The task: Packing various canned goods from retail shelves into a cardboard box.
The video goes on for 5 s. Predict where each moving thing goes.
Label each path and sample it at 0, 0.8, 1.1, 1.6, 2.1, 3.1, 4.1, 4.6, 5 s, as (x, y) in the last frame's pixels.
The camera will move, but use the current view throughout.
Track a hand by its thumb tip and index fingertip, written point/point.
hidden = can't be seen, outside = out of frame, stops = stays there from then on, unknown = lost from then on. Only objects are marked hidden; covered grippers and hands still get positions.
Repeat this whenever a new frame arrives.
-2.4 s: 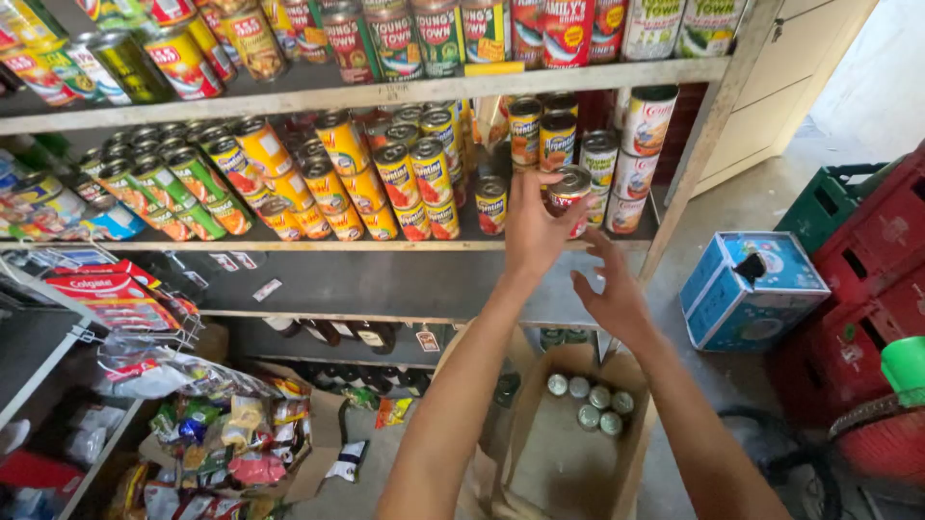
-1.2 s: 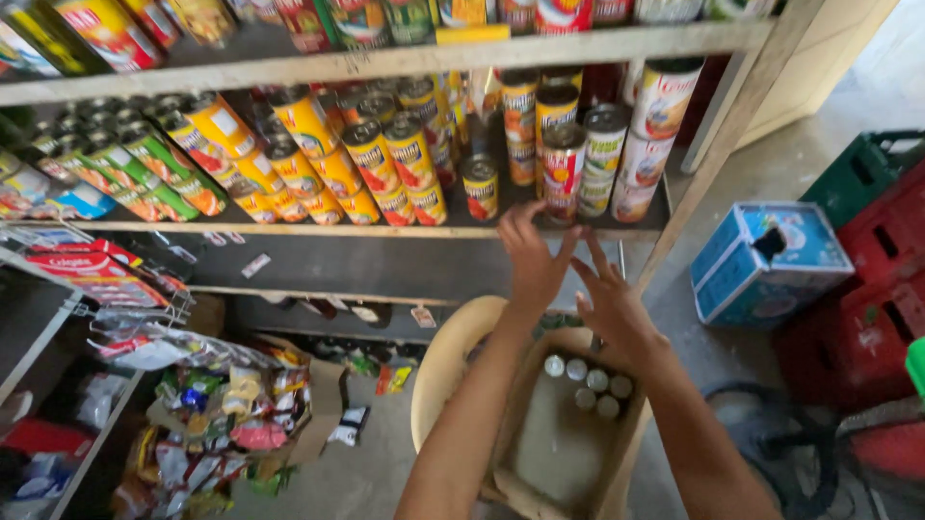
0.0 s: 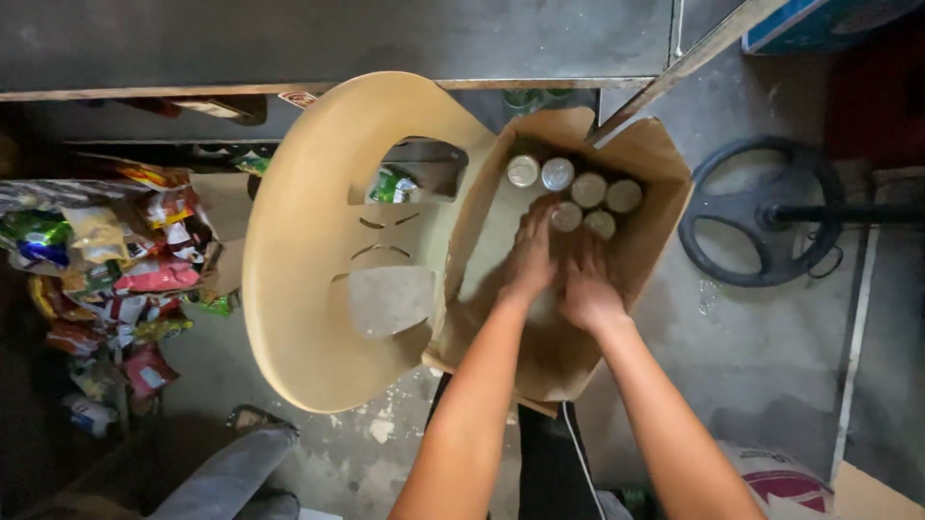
red Family's sardine can: (565, 218) (527, 234) (475, 195) outside outside hidden hidden outside outside
red and white sardine can: (598, 225) (598, 225) (598, 225) (598, 225) (598, 225) (598, 225) (553, 235) (503, 205) outside
left hand: (549, 258)/(551, 204) (514, 245)/(505, 202) (443, 214)/(434, 132) unknown
right hand: (564, 300)/(569, 250) (525, 286)/(528, 245) (471, 279)/(472, 220) (455, 75)/outside (504, 157)/(517, 49) (550, 290)/(568, 256) (558, 274)/(576, 240) (505, 285)/(535, 225) (459, 164)/(471, 26)

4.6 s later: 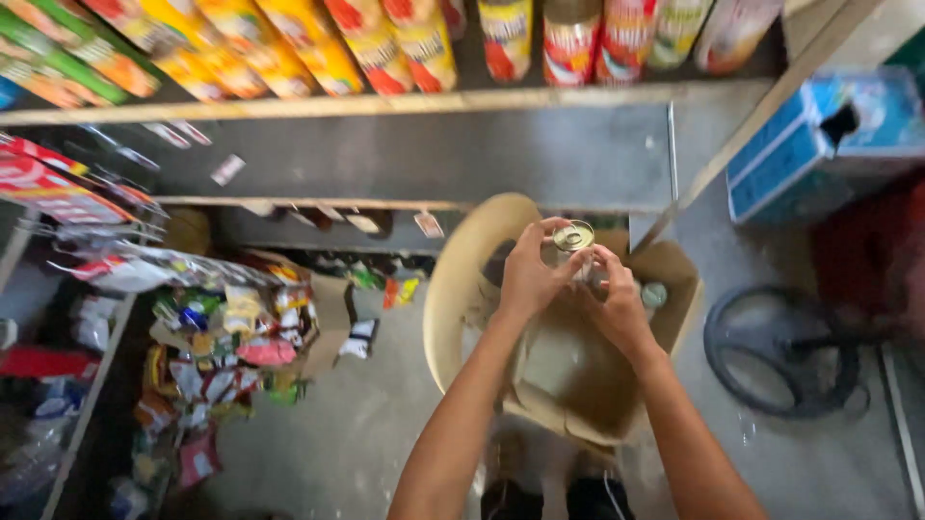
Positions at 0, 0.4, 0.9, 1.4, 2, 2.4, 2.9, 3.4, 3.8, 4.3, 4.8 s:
red and white sardine can: (569, 246) (562, 57) outside (580, 5) stops
red Family's sardine can: (653, 295) (653, 295) (653, 295) (653, 295) (653, 295) (643, 297) (628, 301) (610, 305) (618, 251) (628, 102) (489, 70)
left hand: (586, 253)/(564, 224) (593, 67)/(542, 45) outside (603, 82)/(567, 30) (583, 300)/(582, 277) (599, 331)/(595, 297) (602, 319)/(596, 299) (578, 288)/(604, 296) (568, 228)/(616, 235) (592, 124)/(597, 63) (529, 105)/(481, 51)
right hand: (575, 287)/(595, 247) (572, 168)/(586, 112) (565, 146)/(578, 81) (588, 174)/(605, 119) (604, 308)/(611, 283) (629, 306)/(625, 269) (600, 308)/(625, 267) (618, 299)/(622, 268) (636, 269)/(654, 208) (643, 105)/(682, 42) (527, 129)/(549, 64)

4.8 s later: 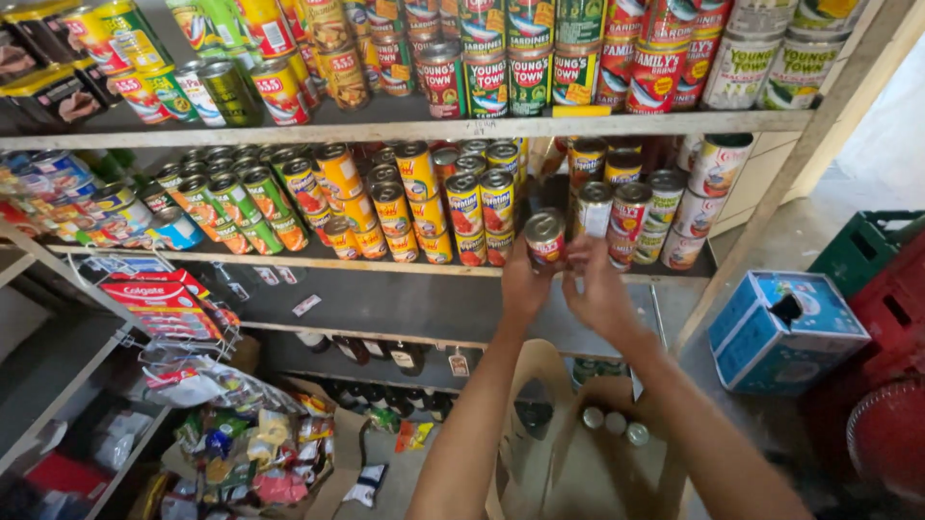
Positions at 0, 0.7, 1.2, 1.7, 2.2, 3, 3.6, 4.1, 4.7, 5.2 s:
red Family's sardine can: (545, 241) (551, 242) (562, 255) stops
small yellow can: (637, 433) (637, 433) (637, 433) (637, 433) (637, 433) (625, 433) (624, 395) (555, 279) (537, 255) (533, 253)
left hand: (564, 263)/(536, 232) (555, 268)/(534, 237) (556, 313)/(537, 264) (594, 408)/(594, 379) (619, 453)/(618, 417) (616, 445)/(611, 419) (628, 406)/(613, 372) (564, 301)/(541, 270) (537, 273)/(517, 253) (534, 271)/(514, 259)
right hand: (565, 274)/(578, 241) (563, 314)/(561, 271) (560, 330)/(554, 302) (598, 420)/(590, 391) (628, 459)/(627, 420) (631, 422)/(626, 402) (634, 398)/(624, 363) (577, 336)/(570, 303) (546, 321)/(547, 271) (538, 314)/(542, 270)

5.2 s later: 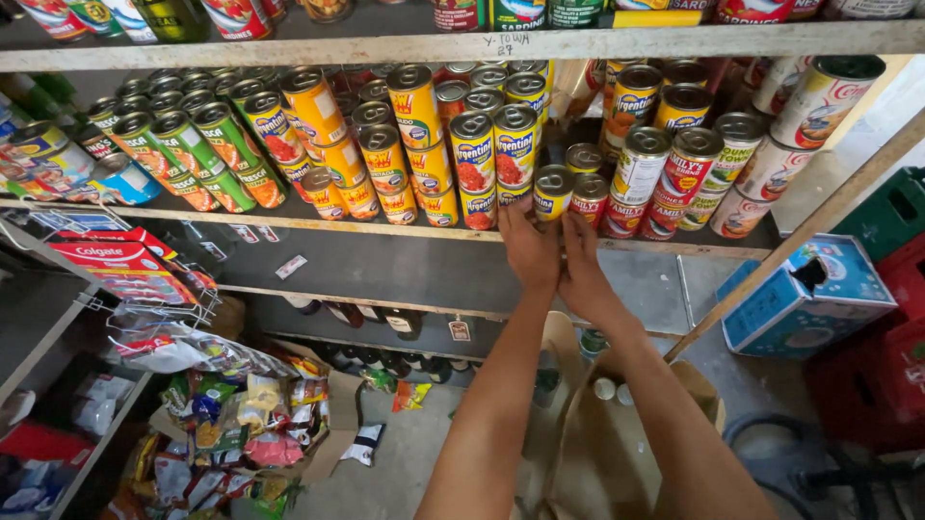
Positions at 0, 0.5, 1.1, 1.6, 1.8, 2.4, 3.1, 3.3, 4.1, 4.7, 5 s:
small yellow can: (551, 194) (569, 202) stops
white and green Young's Town can: (626, 394) (626, 394) (626, 394) (626, 394) (626, 394) (618, 396) (653, 277) (683, 243) (711, 215) (699, 209) (699, 210)
left hand: (556, 215)/(533, 201) (566, 243)/(543, 234) (634, 369)/(630, 352) (615, 382)/(610, 361) (613, 380)/(608, 366) (599, 376)/(624, 380) (630, 284)/(653, 277) (668, 253)/(676, 238) (695, 285)/(698, 239) (692, 305)/(693, 240) (692, 329)/(706, 281)
right hand: (558, 266)/(566, 214) (560, 291)/(571, 236) (640, 376)/(641, 345) (627, 384)/(629, 340) (630, 370)/(623, 340) (636, 374)/(645, 355) (686, 304)/(708, 248) (716, 273)/(757, 228) (727, 234)/(760, 214) (742, 241)/(740, 201) (721, 290)/(729, 251)

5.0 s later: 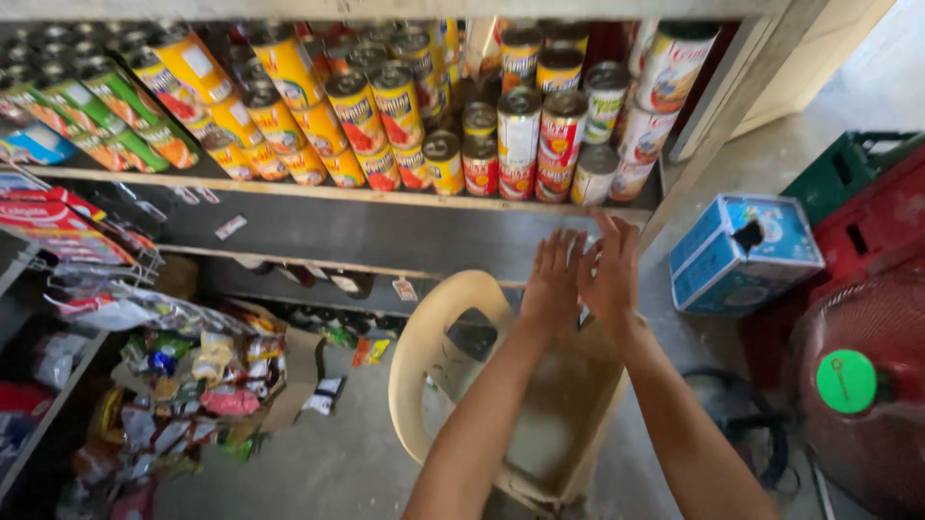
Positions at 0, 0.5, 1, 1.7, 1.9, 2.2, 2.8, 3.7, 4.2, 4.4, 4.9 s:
small orange can: (536, 333) (536, 333) (536, 333) (545, 340) (566, 328) (574, 284) (618, 142) (592, 151) stops
open cardboard box: (556, 419) (556, 419) (556, 419) (556, 419) (556, 419) (556, 419) (556, 419) (556, 419) (556, 419) (556, 419) (562, 382)
left hand: (578, 288)/(588, 241) (539, 369)/(536, 333) (533, 370)/(517, 335) (531, 345)/(522, 336) (567, 355)/(547, 319) (586, 314)/(562, 273) (615, 218)/(588, 164) (629, 245)/(601, 183) (508, 385)/(502, 357) (500, 424)/(484, 391) (493, 423)/(479, 379)
right hand: (593, 249)/(596, 210) (549, 349)/(551, 323) (523, 326)/(536, 297) (537, 320)/(545, 307) (553, 313)/(570, 293) (575, 304)/(586, 262) (623, 145)/(643, 128) (634, 174)/(642, 141) (590, 384)/(598, 358) (582, 409)/(618, 376) (585, 435)/(605, 405)

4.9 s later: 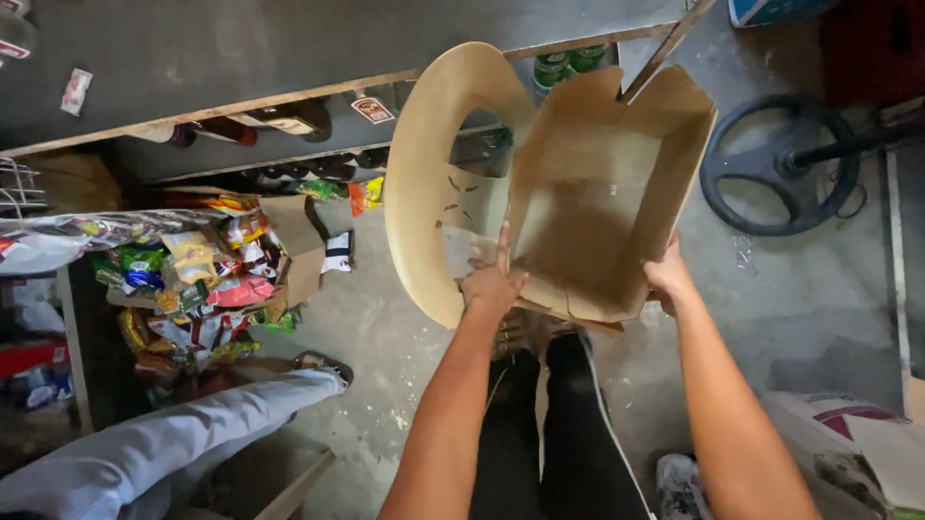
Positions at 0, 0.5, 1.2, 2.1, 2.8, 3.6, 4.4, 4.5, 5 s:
open cardboard box: (601, 199) (603, 203) (536, 191) (540, 182) (270, 235) stops
left hand: (525, 273)/(498, 224) (509, 272)/(500, 222) (478, 288)/(453, 244) (488, 271)/(453, 227) (463, 146)/(393, 20) unknown
right hand: (643, 262)/(666, 220) (631, 262)/(660, 224) (591, 231)/(610, 192) (578, 224)/(622, 176) (485, 100)/(424, 17) unknown

